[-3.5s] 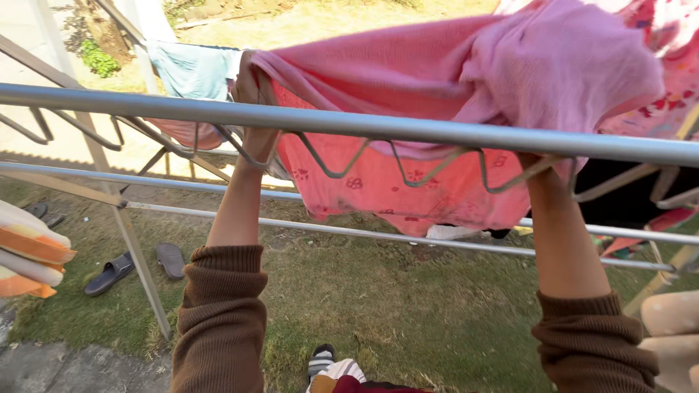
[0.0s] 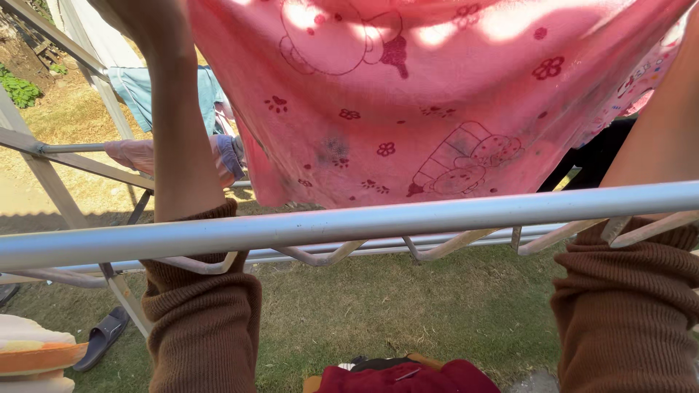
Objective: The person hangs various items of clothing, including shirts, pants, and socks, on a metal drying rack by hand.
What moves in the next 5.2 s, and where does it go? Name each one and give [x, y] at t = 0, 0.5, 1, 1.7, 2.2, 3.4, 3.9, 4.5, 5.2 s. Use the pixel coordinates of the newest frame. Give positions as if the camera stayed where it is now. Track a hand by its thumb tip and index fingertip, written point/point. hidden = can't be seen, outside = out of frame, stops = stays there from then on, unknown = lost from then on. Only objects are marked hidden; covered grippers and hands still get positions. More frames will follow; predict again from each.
pink bear-print towel: [404, 93] [395, 95] [380, 111] [365, 134] stops
right hand: outside/[665, 19] [682, 12]/[670, 27] [555, 171]/[555, 159] outside unknown

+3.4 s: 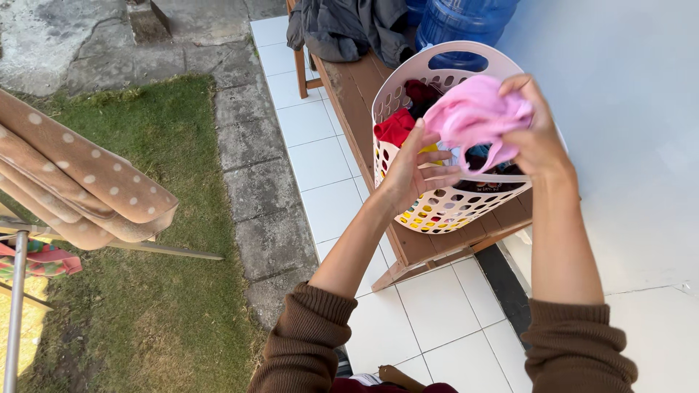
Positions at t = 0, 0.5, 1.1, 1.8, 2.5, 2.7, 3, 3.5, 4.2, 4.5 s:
small pink garment: [476, 116] [394, 208] [246, 316] outside [273, 316] [280, 301] [286, 272] [228, 252] [137, 236] [144, 236]
left hand: [420, 127]/[440, 137] [397, 196]/[395, 176] [147, 351]/[162, 314] outside [237, 344]/[231, 357] [216, 330]/[209, 337] [240, 312]/[225, 299] [132, 299]/[121, 281] [45, 288]/[53, 272] [92, 287]/[97, 273]
right hand: [500, 140]/[504, 101] [418, 223]/[417, 186] [296, 286]/[314, 275] [250, 383]/[253, 374] [283, 291]/[276, 292] [294, 256]/[287, 257] [291, 232]/[290, 227] [260, 209]/[248, 210] [141, 175]/[121, 180] [145, 184]/[134, 192]

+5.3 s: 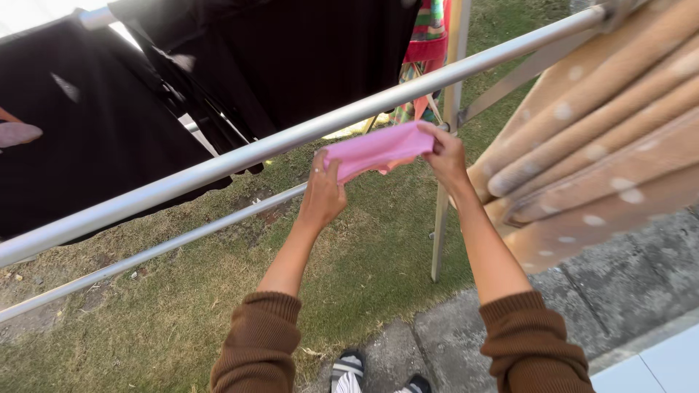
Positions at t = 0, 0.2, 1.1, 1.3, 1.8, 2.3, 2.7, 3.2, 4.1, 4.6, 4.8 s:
small pink garment: [378, 150] [372, 159] [387, 165] [392, 165] [378, 190] stops
left hand: [338, 185]/[340, 160] [345, 164]/[327, 129] [345, 172]/[344, 157] [347, 174]/[348, 157] [462, 271]/[467, 259] outside outside outside outside outside unknown
right hand: [423, 154]/[421, 121] [417, 134]/[404, 101] [420, 133]/[417, 132] [431, 130]/[428, 127] [478, 256]/[476, 248] outside unknown

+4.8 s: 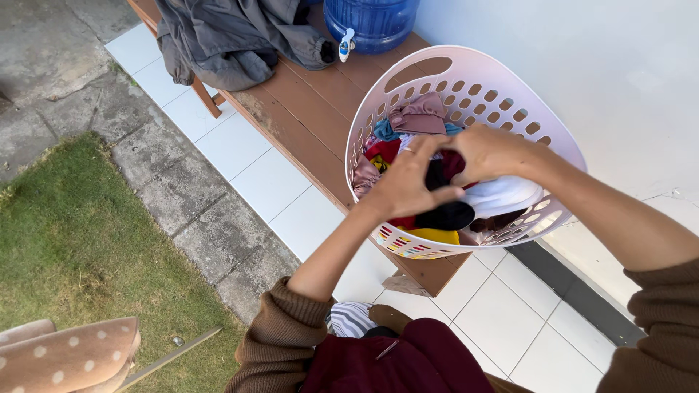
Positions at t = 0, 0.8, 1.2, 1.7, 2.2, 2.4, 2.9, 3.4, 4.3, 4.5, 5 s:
maroon shirt with white trim: [451, 166] [506, 120] [375, 216] [300, 297] [264, 352] [256, 367] [306, 367] [269, 386] outside outside outside
black garment: [443, 207] [551, 286] [551, 286] [551, 286] hidden hidden hidden hidden hidden hidden hidden
left hand: [450, 188]/[442, 136] [419, 151]/[418, 115] [125, 276]/[133, 266] [241, 345]/[255, 310] [203, 379]/[206, 370] outside [346, 360]/[319, 339] outside outside outside outside
right hand: [462, 185]/[449, 157] [640, 94]/[608, 88] [605, 110]/[566, 113] [279, 277]/[282, 274] [290, 311]/[288, 313] [310, 254]/[308, 257] [258, 378]/[242, 385] outside outside outside outside

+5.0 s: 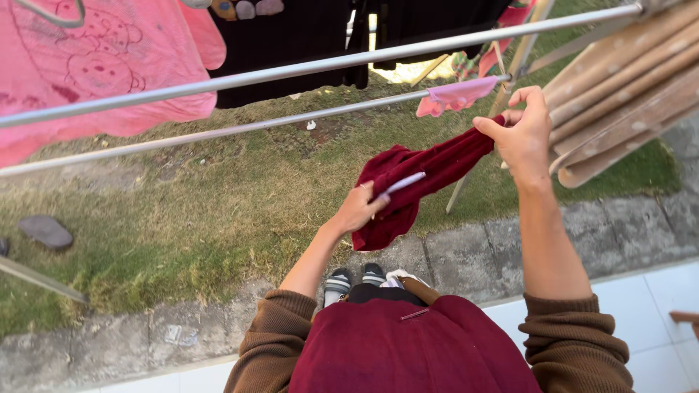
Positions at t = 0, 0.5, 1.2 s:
maroon shirt with white trim: [410, 186] [376, 211] [258, 226]
left hand: [386, 200]/[385, 193] [367, 167]/[376, 183] [263, 198]/[265, 195]
right hand: [480, 122]/[510, 108] [404, 138]/[406, 128] [323, 207]/[315, 212]

